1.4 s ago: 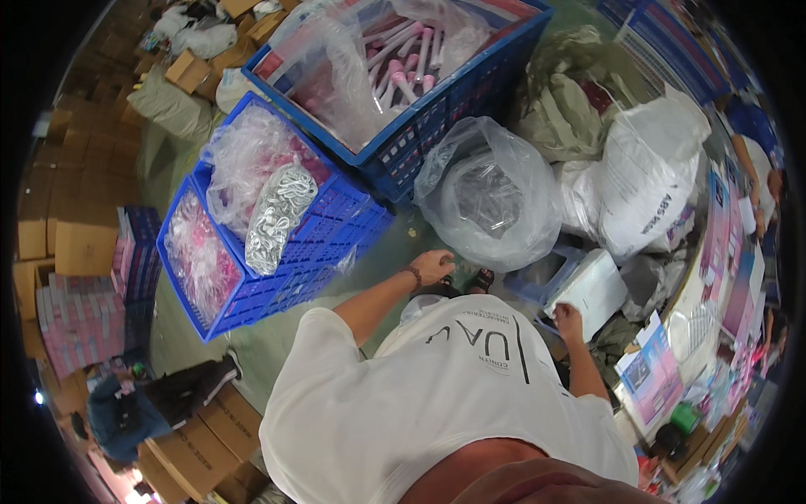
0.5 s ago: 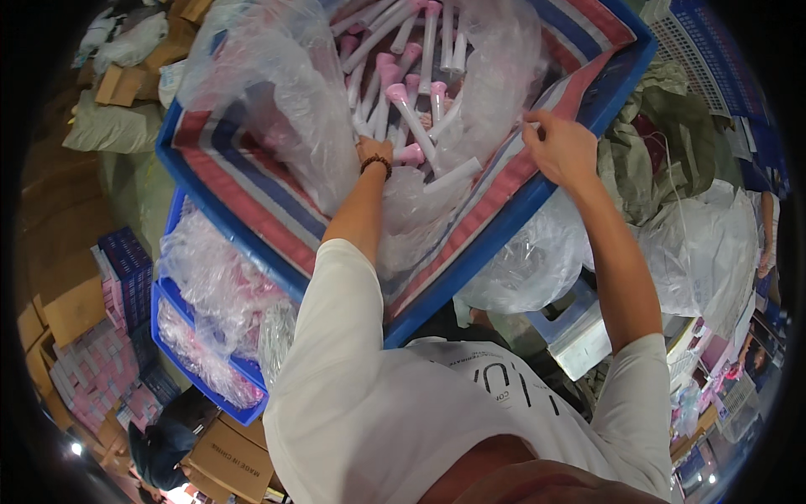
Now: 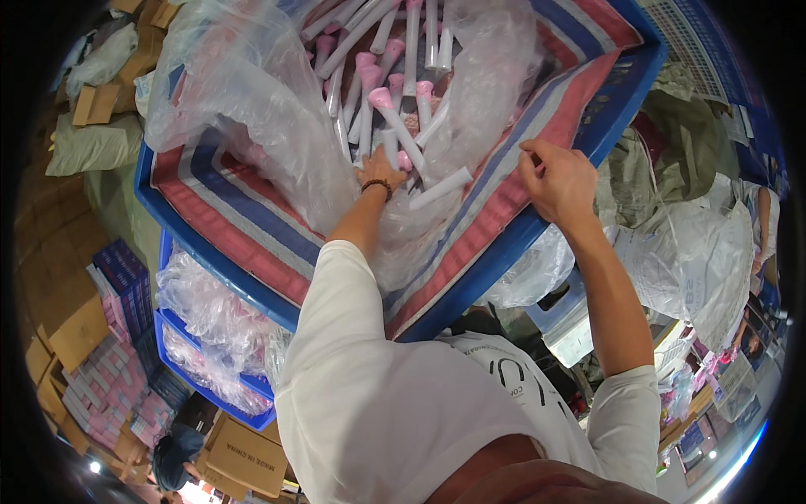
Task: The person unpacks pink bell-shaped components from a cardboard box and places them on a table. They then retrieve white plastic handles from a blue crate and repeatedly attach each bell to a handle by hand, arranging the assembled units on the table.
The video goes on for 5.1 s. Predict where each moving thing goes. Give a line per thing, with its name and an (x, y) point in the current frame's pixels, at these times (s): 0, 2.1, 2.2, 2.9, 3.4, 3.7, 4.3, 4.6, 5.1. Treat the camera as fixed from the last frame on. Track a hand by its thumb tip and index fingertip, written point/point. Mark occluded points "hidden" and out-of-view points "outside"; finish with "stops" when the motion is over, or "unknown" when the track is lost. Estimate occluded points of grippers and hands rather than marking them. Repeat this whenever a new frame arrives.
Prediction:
white wand handle with pink end: hidden (280, 145) (242, 133) (567, 471) (569, 503) (594, 481) (591, 457) (594, 480) (594, 480)
white wand handle with pink end: hidden (222, 74) (181, 82) (560, 462) (565, 490) (592, 454) (581, 435) stops
white wand handle with pink end: hidden outside outside (604, 464) (529, 498) (551, 464) (570, 455) stops
left hand: (405, 173)/(386, 156) (280, 124)/(271, 110) (237, 134)/(229, 117) (547, 461)/(585, 452) (561, 474)/(566, 470) (603, 434)/(600, 427) (592, 426)/(592, 415) (608, 439)/(621, 425) (618, 446)/(618, 443)
right hand: (527, 156)/(525, 147) (532, 194)/(521, 172) (529, 219)/(516, 196) (552, 454)/(564, 435) (530, 479)/(532, 477) (541, 453)/(540, 450) (560, 450)/(559, 450) (568, 451)/(569, 447) (570, 457)/(572, 452)

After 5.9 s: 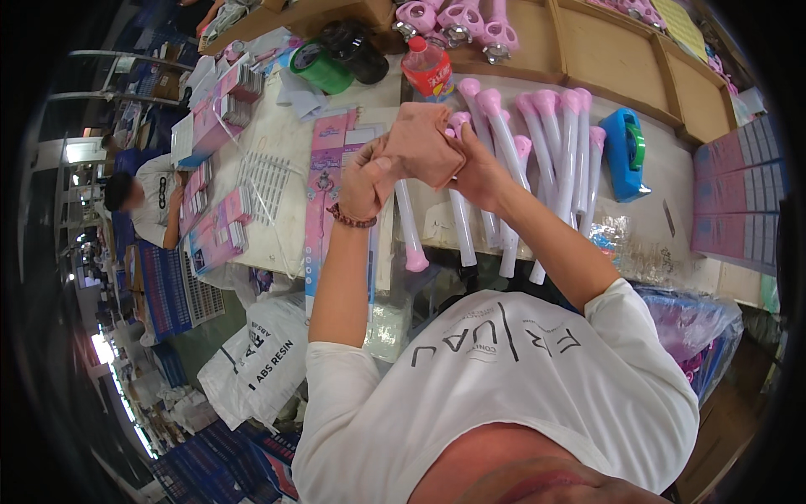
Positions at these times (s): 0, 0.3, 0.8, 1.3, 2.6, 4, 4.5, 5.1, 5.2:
salmon-pink cloth: (422, 145) (422, 157) (411, 190) (429, 207) (452, 152) (497, 145) (524, 170) (520, 153) (495, 164)
plastic bottle with red cap and label: (428, 69) (428, 69) (428, 69) (428, 69) (428, 69) (428, 69) (426, 70) (405, 135) (401, 182)
left hand: (384, 161)/(386, 157) (389, 181)/(387, 166) (381, 182)/(400, 171) (399, 181)/(422, 178) (409, 143)/(425, 136) (507, 190)/(506, 176) (437, 92)/(379, 71) (410, 159)/(388, 107) (400, 206)/(389, 150)
right hand: (459, 127)/(432, 137) (445, 141)/(444, 140) (462, 194)/(461, 166) (489, 179)/(449, 164) (482, 142)/(471, 148) (517, 143)/(485, 145) (563, 155)/(532, 150) (553, 140)/(522, 138) (523, 150)/(495, 152)

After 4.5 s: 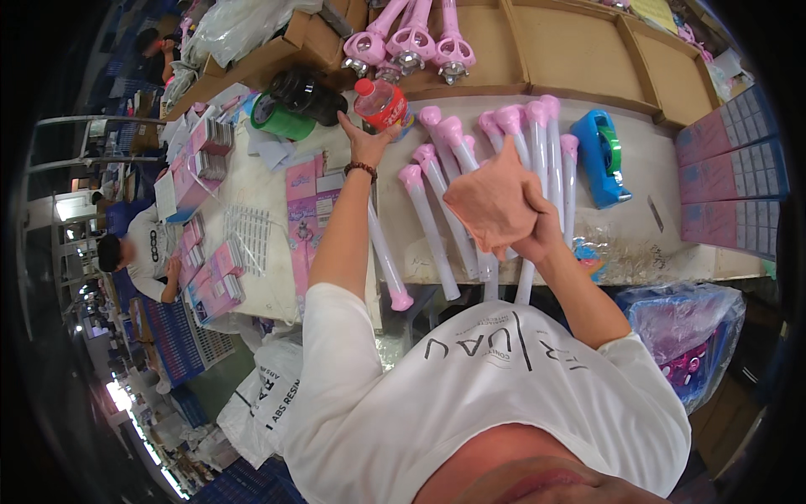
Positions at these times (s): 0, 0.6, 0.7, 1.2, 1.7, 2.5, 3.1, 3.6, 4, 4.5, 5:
white wand handle with pink end: (384, 255) (384, 255) (384, 255) (384, 255) (384, 255) (384, 255) (382, 240) (417, 322) (460, 425) (464, 388) (478, 374)
salmon-pink cloth: (492, 202) (487, 185) (463, 199) (412, 261) (431, 261) (468, 256) (482, 262) (529, 242) (508, 391) (490, 382) (486, 362)
plastic bottle with red cap and label: (382, 107) (361, 198) (364, 245) (321, 311) (356, 324) (297, 245) stops
left hand: (397, 128)/(336, 114) (373, 214)/(340, 169) (372, 261)/(350, 212) (338, 312)/(323, 277) (368, 323)/(357, 285) (314, 248)/(279, 247) (398, 254)/(396, 250) (426, 308)/(418, 276) (501, 388)/(499, 375) (471, 381)/(478, 353) (474, 371)/(485, 347)
right hand: (530, 182)/(498, 179) (518, 167)/(487, 167) (489, 182)/(461, 186) (428, 239)/(406, 242) (451, 239)/(426, 244) (500, 233)/(473, 229) (519, 240)/(489, 234) (572, 241)/(534, 223) (526, 393)/(513, 379) (504, 384)/(487, 374) (485, 377)/(480, 359)

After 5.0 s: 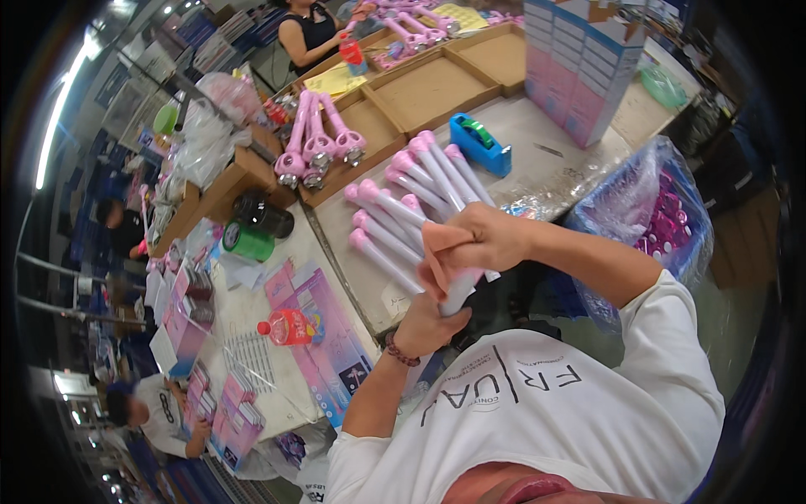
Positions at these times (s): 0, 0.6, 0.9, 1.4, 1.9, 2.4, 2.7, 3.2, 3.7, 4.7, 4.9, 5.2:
white wand handle with pink end: (458, 290) (551, 263) (532, 247) (545, 257) (544, 251) (572, 255) (535, 255) (533, 247) (554, 263) (536, 247) (531, 261) (493, 256)
salmon-pink cloth: (442, 253) (532, 205) (546, 211) (548, 221) (536, 236) (519, 227) (532, 219) (527, 226) (518, 235) (506, 269) (511, 285) (519, 307)
left hand: (467, 313)/(463, 291) (537, 309)/(526, 301) (516, 279)/(497, 273) (534, 302)/(514, 305) (538, 298)/(507, 302) (552, 300)/(537, 297) (514, 304)/(497, 294) (509, 300)/(488, 291) (536, 306)/(528, 299) (506, 302)/(481, 295) (437, 261)/(468, 235) (425, 232)/(447, 229)
right hand: (448, 261)/(441, 261) (556, 172)/(544, 184) (561, 186)/(548, 202) (565, 183)/(544, 192) (556, 192)/(525, 219) (547, 188)/(526, 198) (539, 184)/(526, 213) (535, 189)/(517, 216) (539, 216)/(510, 216) (510, 243)/(507, 262) (517, 235)/(517, 259) (518, 290)/(522, 305)

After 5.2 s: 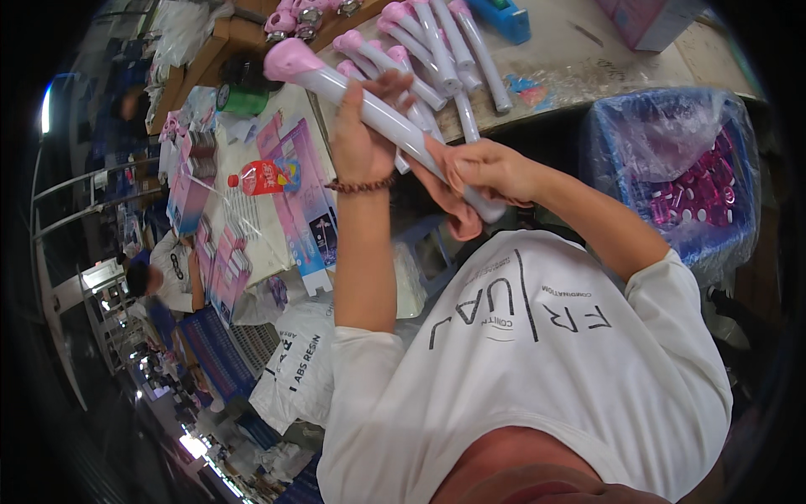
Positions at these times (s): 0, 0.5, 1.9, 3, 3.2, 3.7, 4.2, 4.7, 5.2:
white wand handle with pink end: (384, 120) (315, 100) outside stops
white wand handle with pink end: (378, 122) (378, 122) (357, 130) (364, 101) (375, 101) (380, 99) (366, 82) (346, 81) (353, 59)
salmon-pink cloth: (451, 192) (464, 126) (385, 14) (354, 70) (363, 64) (370, 58) (352, 56) (336, 74) (337, 97)
left hand: (344, 86)/(377, 83) (314, 90)/(330, 90) (365, 122)/(363, 120) (381, 132)/(373, 125) (385, 141)/(376, 139) (401, 147)/(394, 151) (398, 139)/(373, 135) (377, 130)/(373, 126) (392, 146)/(388, 150)
right hand: (451, 169)/(460, 190) (462, 101)/(448, 116) (384, 17)/(382, 23) (370, 41)/(360, 52) (377, 29)/(368, 42) (383, 13)/(369, 30) (372, 13)/(363, 40) (327, 50)/(326, 62) (327, 65)/(340, 72)

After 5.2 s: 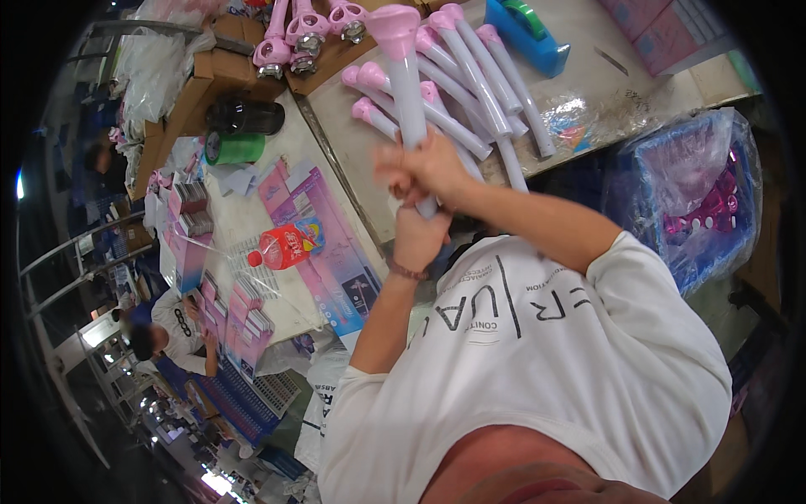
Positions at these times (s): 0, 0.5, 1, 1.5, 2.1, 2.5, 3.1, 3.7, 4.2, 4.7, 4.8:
white wand handle with pink end: (411, 116) (407, 126) (402, 134) (356, 163) (357, 172) (439, 29) outside outside hidden hidden hidden
white wand handle with pink end: (384, 126) (384, 126) (384, 126) (384, 126) (384, 126) (384, 126) (397, 142) (406, 216) (432, 184) (437, 170) (433, 157)
salmon-pink cloth: (401, 170) (403, 207) (439, 199) (472, 186) (493, 183) (508, 98) (481, 58) (442, 179) (424, 148) (413, 111) (411, 113)
left hand: (452, 214)/(445, 217) (438, 243)/(438, 242) (407, 195)/(408, 144) (334, 127)/(365, 139) (348, 133)/(372, 140) (421, 154)/(417, 155) (419, 140)/(414, 149) (442, 258)/(433, 252) (449, 234)/(439, 236) (456, 218)/(445, 219) (452, 209)/(441, 212)
right hand: (385, 129)/(395, 133) (387, 171)/(403, 175) (411, 187)/(412, 190) (450, 184)/(450, 176) (475, 150)/(470, 165) (499, 73)/(496, 76) (493, 28)/(476, 30) (441, 184)/(436, 188) (439, 98)/(441, 128) (447, 69)/(431, 85) (446, 71)/(428, 85)

